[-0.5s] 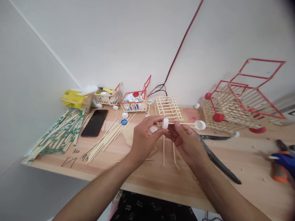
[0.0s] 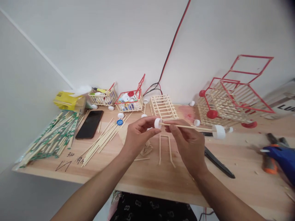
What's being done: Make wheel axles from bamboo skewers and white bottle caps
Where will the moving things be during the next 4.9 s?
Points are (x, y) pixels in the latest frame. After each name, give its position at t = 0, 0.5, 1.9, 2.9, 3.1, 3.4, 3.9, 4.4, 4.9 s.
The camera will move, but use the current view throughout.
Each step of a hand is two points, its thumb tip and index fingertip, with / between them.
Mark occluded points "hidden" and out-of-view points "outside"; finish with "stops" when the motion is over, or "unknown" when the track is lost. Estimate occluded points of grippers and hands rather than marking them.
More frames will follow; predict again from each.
bamboo skewer axle with two white bottle caps: (187, 127) (191, 129) (167, 148) (168, 147) (169, 147) (169, 147) (168, 143) stops
left hand: (162, 131)/(159, 119) (164, 135)/(162, 121) (163, 139)/(163, 123) (170, 141)/(168, 129) (171, 141)/(169, 129) (170, 142)/(170, 131) (168, 139)/(161, 119) (168, 137)/(167, 128) (169, 139)/(169, 127)
right hand: (171, 126)/(165, 123) (169, 131)/(165, 121) (162, 138)/(162, 138) (164, 139)/(163, 140) (164, 139)/(163, 141) (164, 138)/(163, 141) (165, 136)/(164, 135) (165, 137)/(164, 138) (166, 137)/(163, 138)

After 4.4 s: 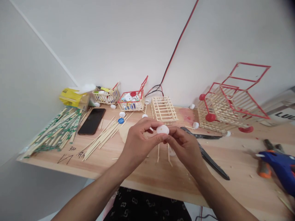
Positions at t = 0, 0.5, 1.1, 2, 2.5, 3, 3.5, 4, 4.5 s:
left hand: (167, 135)/(167, 127) (168, 137)/(168, 126) (168, 134)/(166, 126) (169, 138)/(169, 130) (168, 138)/(165, 130) (167, 135)/(162, 129) (167, 136)/(162, 129) (168, 135)/(164, 126) (162, 133)/(158, 117)

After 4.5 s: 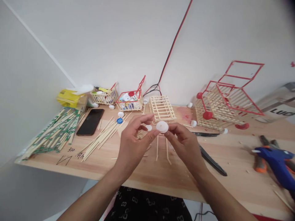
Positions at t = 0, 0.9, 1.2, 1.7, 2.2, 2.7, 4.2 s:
bamboo skewer axle with two white bottle caps: (168, 136) (173, 148) (178, 151) (175, 151) (163, 131) (180, 133) (192, 141)
left hand: (159, 131)/(156, 116) (153, 128)/(155, 118) (155, 132)/(162, 124) (175, 154)/(180, 151) (166, 133)/(165, 134) (183, 135)/(183, 136) (200, 143)/(204, 143)
right hand: (164, 131)/(163, 131) (164, 131)/(167, 137) (164, 133)/(169, 140) (163, 133)/(169, 139) (174, 134)/(177, 142) (259, 153)/(257, 170) (187, 153)/(185, 141)

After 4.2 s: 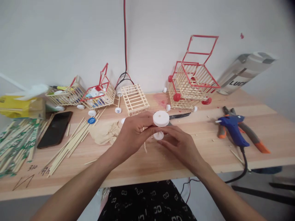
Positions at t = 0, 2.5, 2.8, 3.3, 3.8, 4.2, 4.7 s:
bamboo skewer axle with two white bottle caps: (160, 128) (164, 114) stops
blue hot glue gun: (233, 126) (205, 127) (191, 126) (185, 124) stops
left hand: (163, 129)/(167, 127) (165, 115)/(167, 116) stops
right hand: (159, 140)/(157, 129) (205, 135)/(198, 139) (192, 132)/(188, 140) (187, 129)/(188, 143) (187, 129)/(192, 144) (187, 129)/(193, 144) (186, 127)/(191, 141)

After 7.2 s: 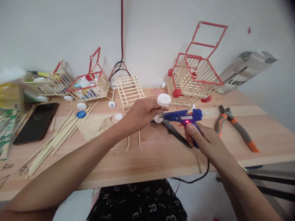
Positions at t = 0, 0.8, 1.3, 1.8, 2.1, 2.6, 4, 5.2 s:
bamboo skewer axle with two white bottle caps: (161, 110) (160, 107) (160, 108) (161, 108) (161, 108) (162, 109) (164, 106) (139, 104)
blue hot glue gun: (187, 119) (174, 140) (203, 129) (240, 128) (235, 127) (235, 130) stops
left hand: (162, 110)/(169, 111) (162, 107)/(165, 108) (162, 108)/(165, 108) (163, 108)/(166, 108) (163, 108)/(166, 108) (164, 109)/(166, 110) (159, 125)/(158, 117) (130, 129)/(134, 117)
right hand: (187, 125)/(191, 140) (180, 149)/(175, 137) (205, 139)/(211, 126) (231, 132)/(247, 132) (227, 129)/(241, 132) (187, 125)/(191, 106) (161, 113)/(162, 116) (134, 116)/(132, 120)

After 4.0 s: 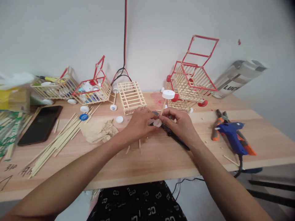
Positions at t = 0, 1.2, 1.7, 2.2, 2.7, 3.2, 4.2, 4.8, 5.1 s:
bamboo skewer axle with two white bottle caps: (163, 110) (140, 108) (126, 106) (125, 110) (128, 111) (133, 106) (132, 109) (130, 110) (130, 110)
left hand: (158, 128)/(157, 120) (131, 131)/(135, 120) (119, 128)/(118, 118) (120, 130)/(121, 120) (121, 129)/(120, 121) (119, 127)/(119, 118) (124, 130)/(120, 119) stops
right hand: (161, 117)/(161, 119) (135, 119)/(134, 122) (119, 118)/(119, 118) (121, 120)/(122, 122) (122, 120)/(125, 121) (124, 117)/(125, 117) (123, 118)/(127, 121) (123, 120)/(124, 122) (123, 120)/(127, 123)

